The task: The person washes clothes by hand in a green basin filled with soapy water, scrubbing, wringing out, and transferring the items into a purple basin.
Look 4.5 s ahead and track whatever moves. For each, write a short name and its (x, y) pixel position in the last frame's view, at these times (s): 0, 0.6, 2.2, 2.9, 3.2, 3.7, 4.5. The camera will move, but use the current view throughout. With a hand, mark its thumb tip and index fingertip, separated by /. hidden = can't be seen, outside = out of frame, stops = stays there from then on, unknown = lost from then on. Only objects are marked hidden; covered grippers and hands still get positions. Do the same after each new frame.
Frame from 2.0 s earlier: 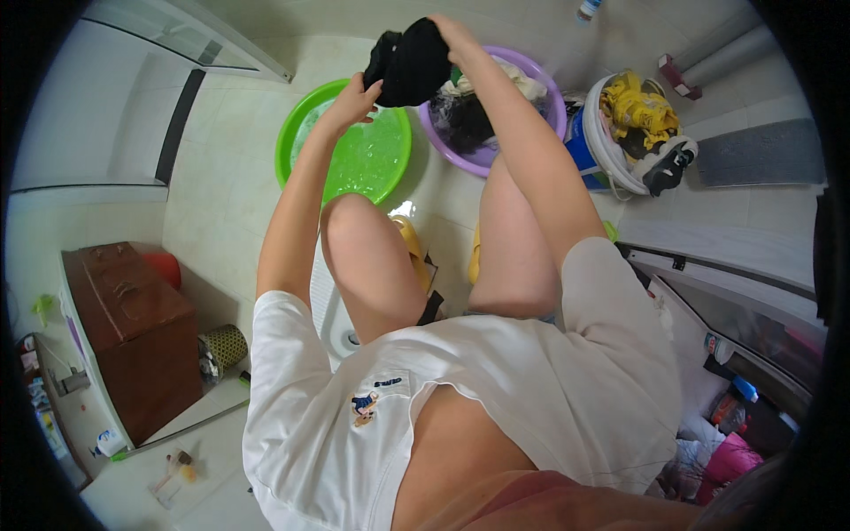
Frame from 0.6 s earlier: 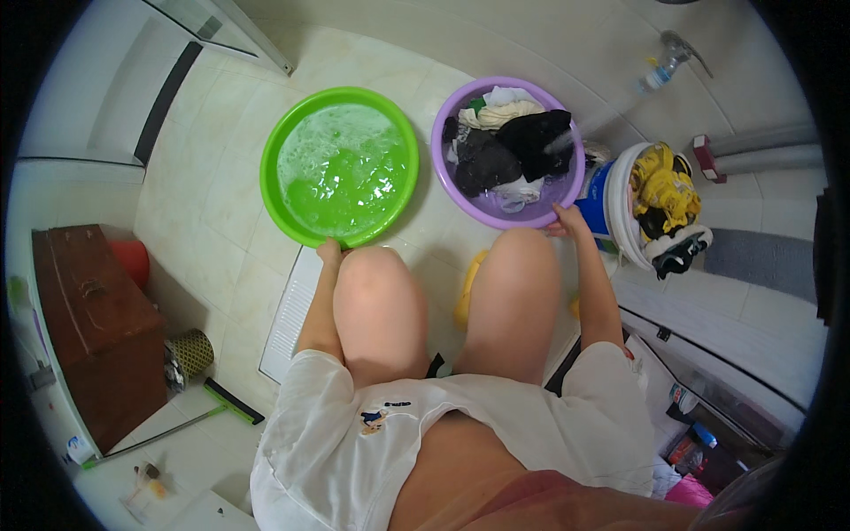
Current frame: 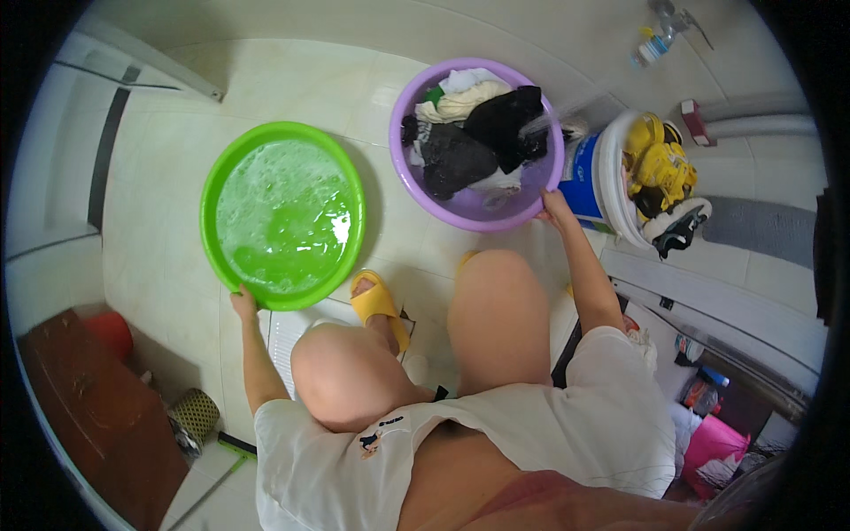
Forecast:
purple plastic basin: (477, 143) (466, 154) stops
black garment: (509, 125) (509, 125) (526, 140) (473, 128) (464, 152) (450, 141) (446, 138)
left hand: (240, 282)/(240, 288) (224, 267)/(205, 268) (453, 175)/(447, 134) (436, 149)/(415, 116) (429, 159)/(423, 134) (426, 157)/(416, 135) (457, 179)/(456, 165)
right hand: (540, 185)/(535, 190) (512, 216)/(509, 217) (556, 150)/(548, 125) (464, 119)/(469, 87) (440, 138)/(437, 110) (448, 140)/(444, 115) (470, 150)/(482, 129)

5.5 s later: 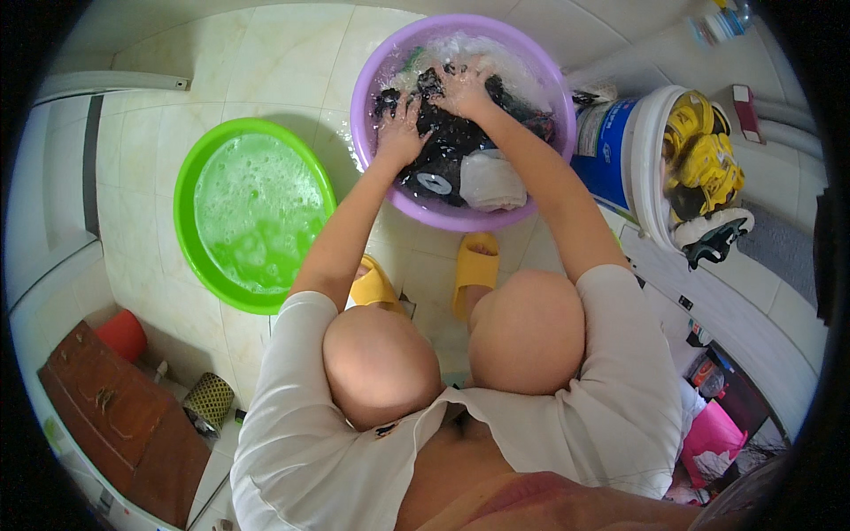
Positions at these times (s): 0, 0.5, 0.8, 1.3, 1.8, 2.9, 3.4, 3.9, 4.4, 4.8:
green plastic basin: (255, 215) (255, 215) (255, 215) (255, 215) (255, 215) (255, 215) (258, 217) (255, 233) (252, 250) (247, 257)
left hand: (429, 130)/(415, 96) (434, 183)/(438, 172) (426, 180)/(432, 168) (333, 240)/(339, 232) (310, 311)/(315, 306) (345, 220)/(336, 209) (347, 212)/(332, 207) (335, 274)/(327, 264) (284, 332)/(283, 329) (304, 301)/(297, 283)
right hand: (435, 98)/(435, 62) (463, 176)/(462, 150) (451, 163)/(458, 137) (501, 138)/(498, 125) unknown

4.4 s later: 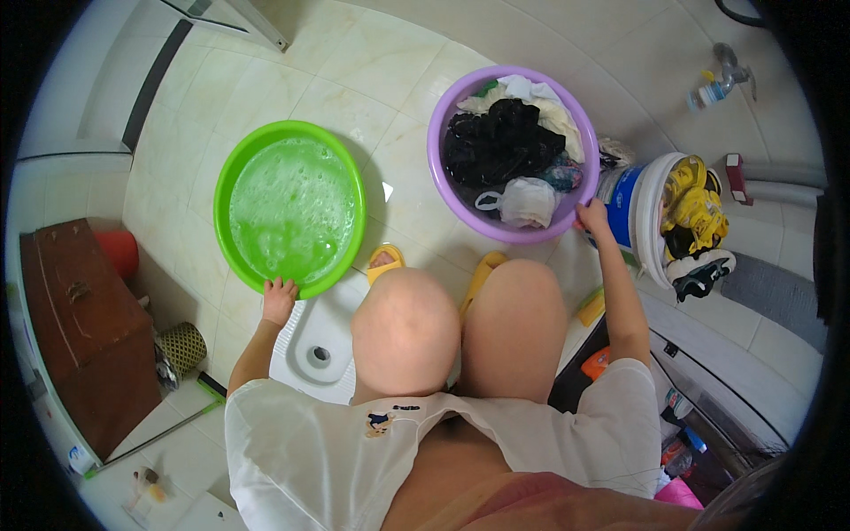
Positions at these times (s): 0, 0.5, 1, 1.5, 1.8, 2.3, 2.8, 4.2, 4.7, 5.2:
green plastic basin: (290, 210) (290, 207) (290, 209) (290, 209) (290, 209) (290, 209) (295, 217) (350, 183) (336, 172) (356, 179)
purple plastic basin: (513, 154) (516, 154) (511, 152) (455, 118) (404, 86) (336, 44) stops
left hand: (292, 294)/(293, 291) (330, 264)/(330, 245) (451, 197)/(451, 193) (415, 191)/(417, 189) (405, 172)/(403, 166) (321, 202)/(322, 194) (280, 295)/(279, 295) (298, 235)/(298, 236) (300, 127)/(298, 121) (363, 123)/(374, 113)
right hand: (578, 204)/(582, 208) (582, 198)/(582, 205) (579, 203)/(581, 208) (526, 174)/(530, 179) (469, 133)/(470, 138) (376, 81)/(379, 89) (347, 153)/(354, 157) (446, 215)/(441, 202) (552, 351)/(554, 349) (520, 398)/(511, 397)

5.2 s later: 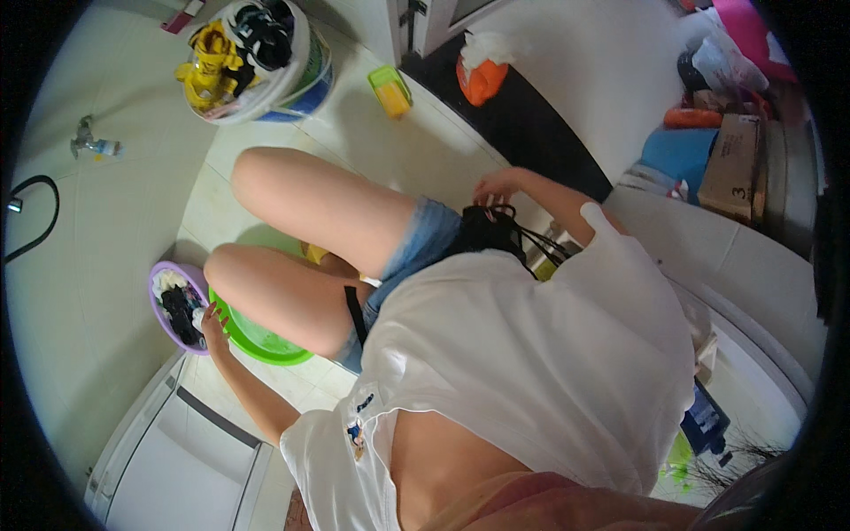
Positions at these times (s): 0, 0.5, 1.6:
left hand: (215, 311)/(212, 301) (252, 357)/(249, 348) (244, 356)/(240, 349)
right hand: (475, 200)/(475, 207) (472, 204)/(473, 211) (459, 123)/(463, 124)

